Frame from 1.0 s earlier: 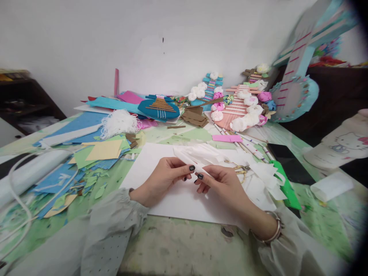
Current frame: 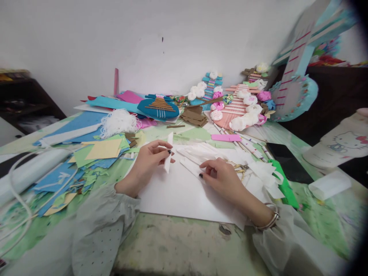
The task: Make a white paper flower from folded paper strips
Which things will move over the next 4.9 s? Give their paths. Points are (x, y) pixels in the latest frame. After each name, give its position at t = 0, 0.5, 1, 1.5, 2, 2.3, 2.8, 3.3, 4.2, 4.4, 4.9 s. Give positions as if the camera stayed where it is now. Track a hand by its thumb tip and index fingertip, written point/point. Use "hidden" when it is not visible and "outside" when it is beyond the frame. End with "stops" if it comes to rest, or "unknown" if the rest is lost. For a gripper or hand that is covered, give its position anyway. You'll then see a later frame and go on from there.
folded white paper strip: (169, 152) (171, 160) (176, 171) (173, 167) (181, 177) (181, 178) (182, 170) (177, 173) (177, 175) (176, 173) (178, 176)
folded white paper strip: (193, 169) (201, 161) (198, 159) (198, 157) (189, 162) (189, 161) (192, 161) (192, 162) (194, 161) stops
left hand: (173, 152)/(171, 149) (177, 155)/(178, 159) (186, 161)/(184, 170) (182, 157)/(180, 167) (192, 165)/(193, 164) (193, 166)/(195, 164) (189, 157)/(188, 161) (188, 158)/(187, 162) (189, 159)/(188, 163) (187, 158)/(185, 163) (191, 162)/(190, 163)
right hand: (205, 174)/(200, 170) (207, 163)/(207, 165) (212, 158)/(210, 156) (217, 153)/(215, 153) (200, 164)/(202, 167) (200, 166)/(205, 169) (202, 164)/(208, 167) (199, 169)/(201, 162) (206, 165)/(205, 164) (209, 165)/(206, 163) (209, 161)/(211, 163)

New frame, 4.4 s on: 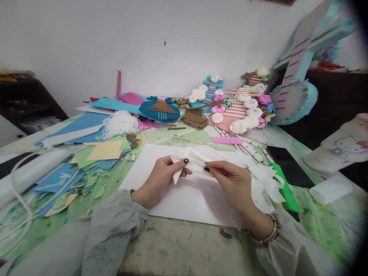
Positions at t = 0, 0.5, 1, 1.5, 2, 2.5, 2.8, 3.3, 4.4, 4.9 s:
left hand: (188, 160)/(186, 166) (192, 165)/(191, 165) (193, 167)/(193, 165) (190, 164)/(191, 165) (190, 164)/(190, 164) (190, 163)/(188, 166) (190, 161)/(188, 163) (189, 161)/(188, 163) (183, 157)/(187, 160) (190, 160)/(191, 161)
right hand: (210, 168)/(207, 166) (210, 164)/(212, 166) (215, 160)/(217, 160) (208, 167)/(204, 164) (205, 170)/(198, 165) (198, 181)/(195, 165) (200, 180)/(198, 158) (204, 174)/(202, 163) (218, 160)/(218, 159) (215, 162)/(215, 160)

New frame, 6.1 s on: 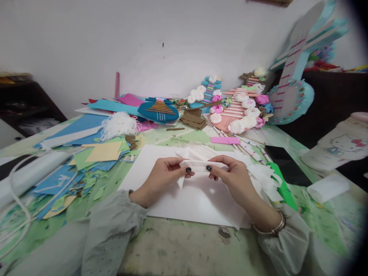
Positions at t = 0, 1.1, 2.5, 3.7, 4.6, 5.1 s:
folded white paper strip: (181, 182) (181, 183) (176, 171) (176, 170) (173, 162) (178, 153)
left hand: (192, 168)/(194, 162) (191, 171)/(195, 162) (182, 160)/(182, 155) (185, 162)/(184, 156) (180, 163)/(180, 159) (184, 163)/(183, 161)
right hand: (209, 166)/(209, 163) (214, 164)/(210, 160) (216, 165)/(209, 161) (204, 173)/(203, 165) (209, 167)/(207, 165) (212, 162)/(211, 161)

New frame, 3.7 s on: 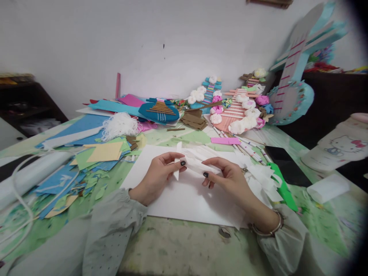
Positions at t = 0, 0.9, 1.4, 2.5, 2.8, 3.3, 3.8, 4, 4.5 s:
folded white paper strip: (177, 170) (173, 162) (178, 154) (177, 154) (180, 158) (184, 155) stops
left hand: (186, 162)/(184, 156) (181, 163)/(181, 159) (185, 163)/(183, 161) (186, 165)/(180, 163) (191, 169)/(187, 161) (189, 167)/(185, 164) stops
right hand: (204, 173)/(203, 166) (210, 167)/(208, 165) (213, 163)/(211, 161) (212, 165)/(211, 161) (211, 165)/(210, 163) (206, 173)/(205, 163) (210, 170)/(209, 162) (210, 168)/(211, 163) (211, 167)/(213, 165)

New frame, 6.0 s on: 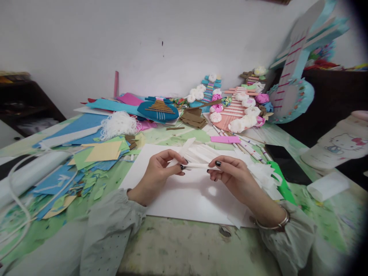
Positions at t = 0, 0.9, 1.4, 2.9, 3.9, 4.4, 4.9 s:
folded white paper strip: (184, 151) (179, 149) (199, 169) (197, 179) (197, 182) (197, 179) (186, 157)
folded white paper strip: (198, 166) (202, 167) (202, 166) (197, 179) (197, 182) (197, 179) (186, 157)
left hand: (185, 167)/(183, 163) (182, 157)/(188, 154) (202, 180)/(206, 174) (190, 179)/(198, 178) (190, 180)/(194, 182) (189, 176)/(193, 175) (183, 169)/(193, 169)
right hand: (216, 164)/(212, 166) (200, 184)/(202, 183) (197, 181)/(201, 180) (205, 179)/(202, 179) (221, 195)/(214, 180) unknown

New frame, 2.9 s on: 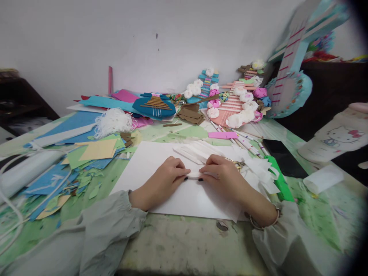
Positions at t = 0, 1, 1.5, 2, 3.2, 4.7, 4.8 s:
folded white paper strip: (194, 175) (195, 178) (194, 175) (183, 154) (168, 165) (166, 174) (166, 174)
folded white paper strip: (194, 175) (195, 178) (194, 175) (183, 154) (168, 165) (166, 174) (166, 174)
left hand: (187, 175)/(195, 174) (187, 176)/(191, 178) (186, 173)/(190, 171) (179, 166)/(190, 165) (172, 146)/(182, 152) (178, 164)/(185, 157) (178, 166)/(185, 155)
right hand: (202, 174)/(200, 175) (217, 190)/(210, 175) unknown

